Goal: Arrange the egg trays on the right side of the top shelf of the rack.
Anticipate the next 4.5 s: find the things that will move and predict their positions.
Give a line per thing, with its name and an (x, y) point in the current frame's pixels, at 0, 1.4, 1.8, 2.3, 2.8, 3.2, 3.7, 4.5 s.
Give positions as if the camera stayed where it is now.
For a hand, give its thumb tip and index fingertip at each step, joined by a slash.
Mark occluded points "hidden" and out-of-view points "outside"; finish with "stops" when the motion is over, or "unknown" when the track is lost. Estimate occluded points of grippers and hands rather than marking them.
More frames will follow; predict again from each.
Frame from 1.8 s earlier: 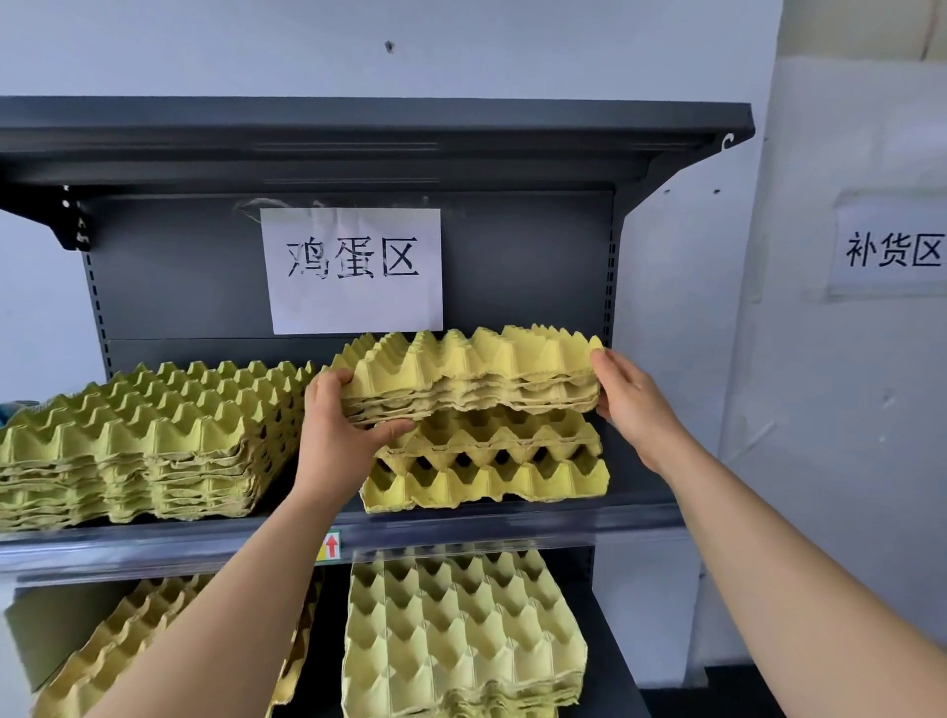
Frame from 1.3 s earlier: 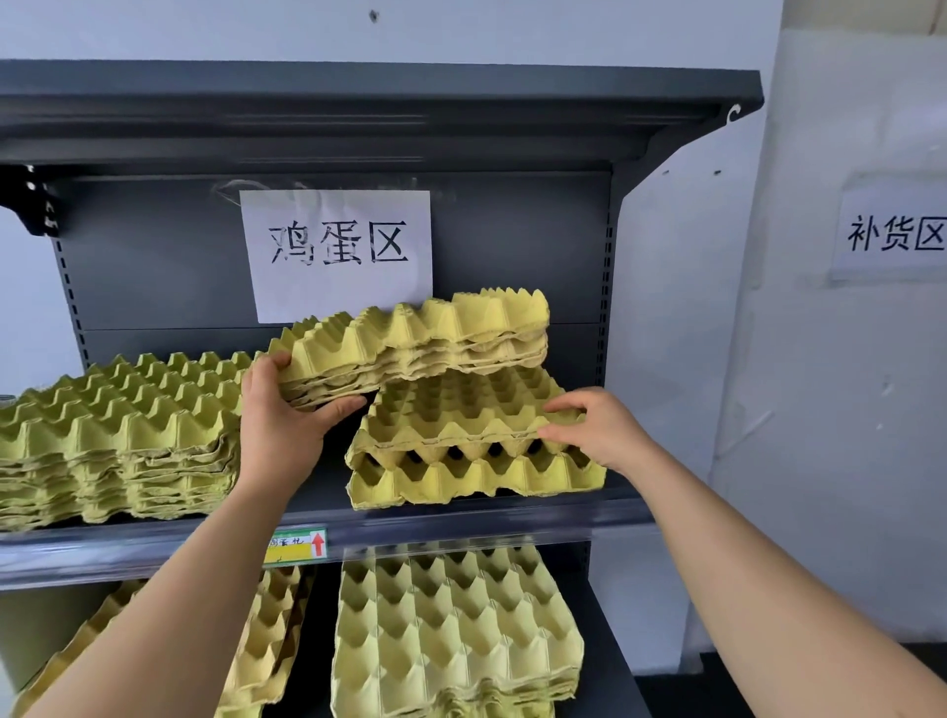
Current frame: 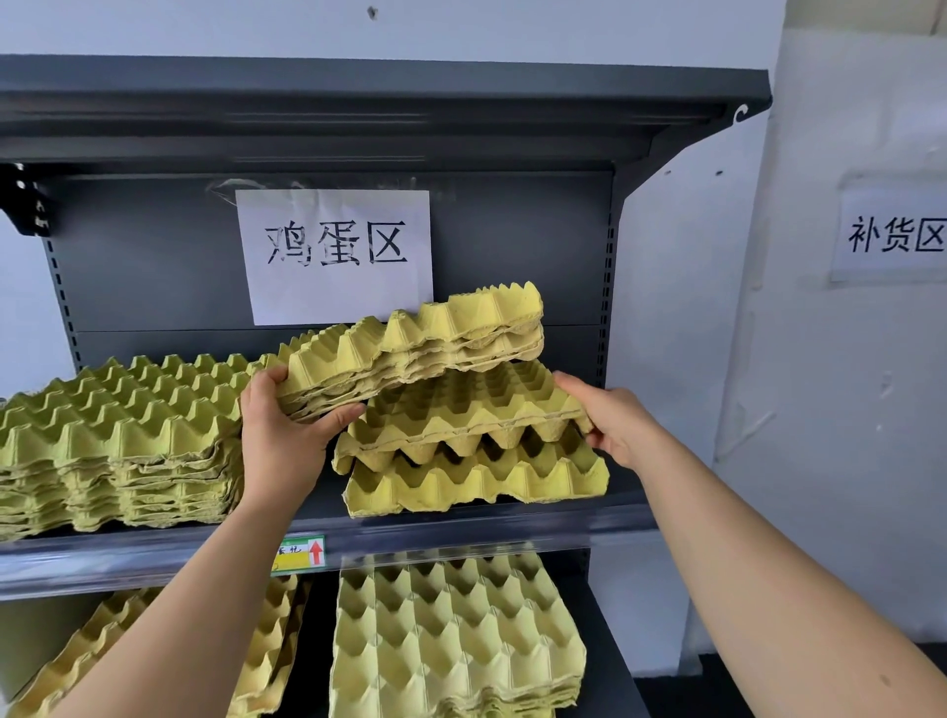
stack of yellow egg trays: (402, 351) (458, 357) (479, 396) (485, 428) (479, 434) (487, 433) (476, 456) (476, 456)
yellow egg tray: (462, 409) (626, 400) (731, 416) (793, 428) (797, 429) (826, 420) (707, 378) (453, 370)
left hand: (363, 405)/(294, 366) (413, 412)/(346, 376) (430, 443)/(370, 398) (435, 479)/(381, 423) (435, 499)/(373, 435) (463, 479)/(415, 442) (530, 379)/(534, 395) (350, 385)/(364, 409)
right hand: (548, 369)/(566, 405) (731, 392)/(725, 398) (842, 412)/(838, 418) (927, 430)/(924, 438) (921, 438)/(928, 451) outside (846, 400)/(831, 402) (571, 367)/(563, 385)

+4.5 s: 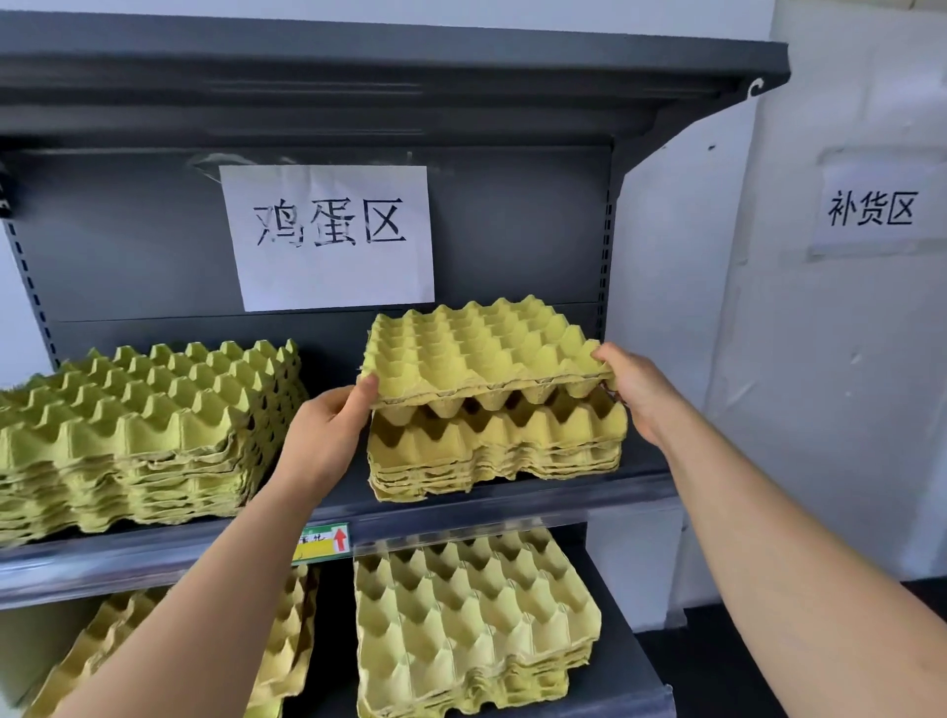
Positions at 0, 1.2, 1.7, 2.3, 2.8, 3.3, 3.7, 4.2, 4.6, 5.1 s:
yellow egg tray: (481, 352) (491, 344) (487, 328) (517, 334) (497, 352) (491, 367) (483, 383) (484, 392) stops
left hand: (371, 371)/(385, 395) (375, 336)/(378, 367) (427, 330)/(423, 364) (491, 344)/(468, 361) (402, 340)/(368, 344) (422, 367)/(370, 368) (428, 397)/(372, 375) (431, 419)/(379, 397) (427, 415)/(385, 394) (418, 431)/(377, 419)
right hand: (588, 345)/(577, 363) (611, 327)/(605, 329) (603, 298)/(593, 308) (594, 361)/(586, 346) (607, 323)/(583, 329) (586, 357)/(577, 353) (580, 370)/(580, 365) (582, 377)/(591, 371) (593, 382)/(598, 377) (601, 412)/(603, 424)

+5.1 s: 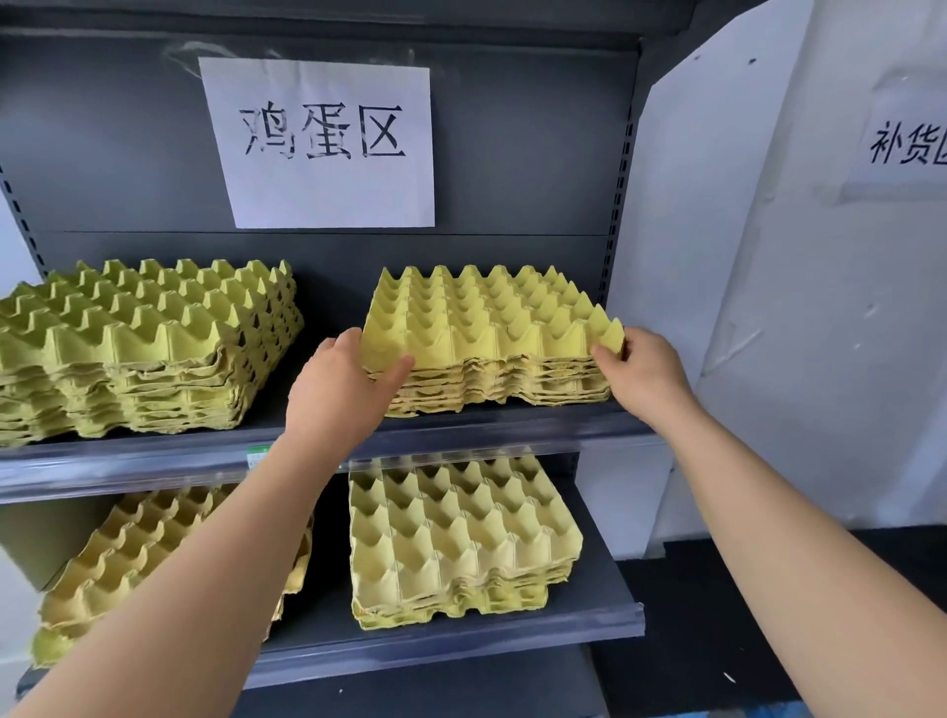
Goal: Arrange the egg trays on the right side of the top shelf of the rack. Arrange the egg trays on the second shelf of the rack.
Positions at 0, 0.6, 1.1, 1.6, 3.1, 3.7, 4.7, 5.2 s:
pale green egg trays: (460, 530) (460, 530) (442, 524) (443, 500) (463, 506) (455, 504) (454, 511) (468, 510)
left hand: (410, 353)/(369, 341) (367, 613)/(346, 583) (397, 601)/(357, 539) (382, 553)/(351, 498) (420, 584)/(372, 529) (390, 542)/(365, 512) (388, 563)/(361, 533) (402, 562)/(375, 534)
right hand: (599, 344)/(601, 356) (481, 561)/(485, 524) (493, 569)/(544, 509) (487, 546)/(532, 512) (538, 546)/(567, 500) (528, 545)/(556, 505) (520, 560)/(553, 532) (536, 561)/(567, 545)

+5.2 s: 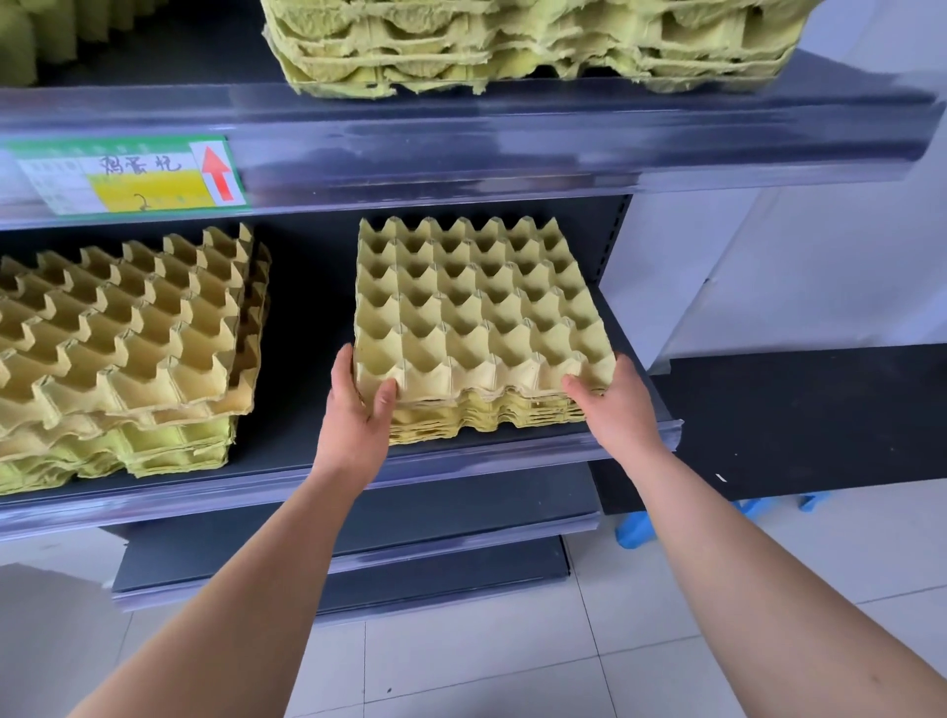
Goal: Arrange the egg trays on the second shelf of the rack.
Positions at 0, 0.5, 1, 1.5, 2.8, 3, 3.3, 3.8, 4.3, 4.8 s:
left hand: (388, 377)/(348, 341) (367, 385)/(352, 339) (362, 393)/(358, 349) (380, 372)/(376, 378) (374, 403)/(368, 393) (376, 403)/(369, 389) (369, 392)/(354, 359) (359, 394)/(343, 363) (18, 446)/(4, 393) outside
right hand: (566, 375)/(605, 356) (572, 377)/(610, 340) (558, 381)/(580, 346) (560, 388)/(588, 348) (559, 388)/(585, 353) (551, 384)/(581, 353) (551, 381)/(579, 353) (524, 379)/(542, 349) (193, 392)/(228, 349) (176, 392)/(216, 355)

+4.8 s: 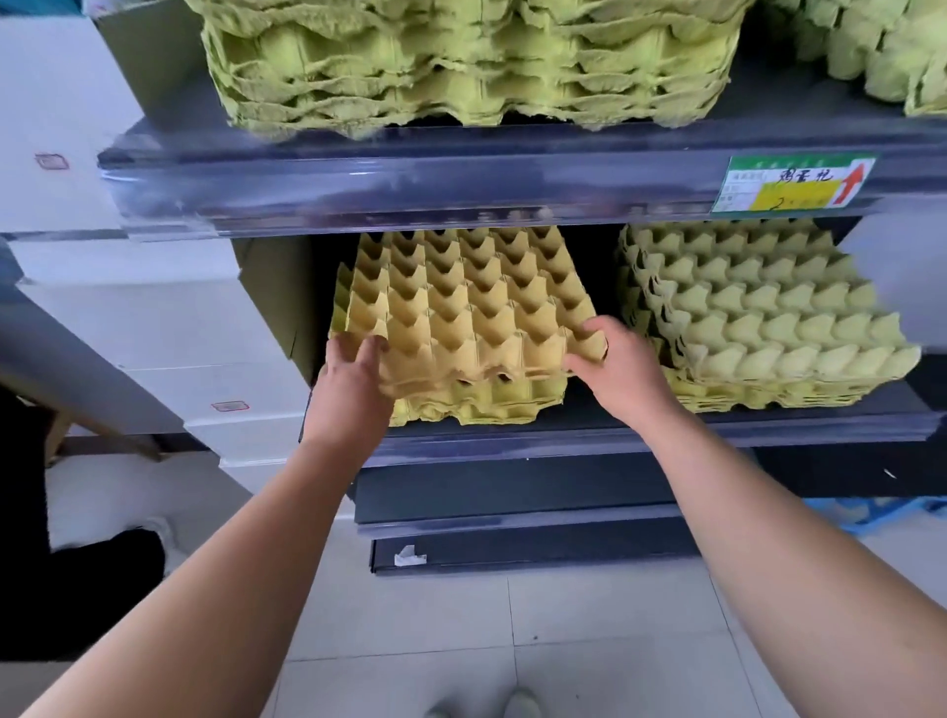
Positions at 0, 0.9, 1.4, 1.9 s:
orange-tan egg trays: (471, 306) (445, 318) (433, 321) (449, 330)
left hand: (381, 397)/(379, 341) (375, 420)/(350, 379) (359, 413)/(335, 373) (386, 417)/(339, 349)
right hand: (565, 355)/(582, 326) (529, 375)/(558, 339) (508, 377)/(540, 345) (531, 383)/(566, 350)

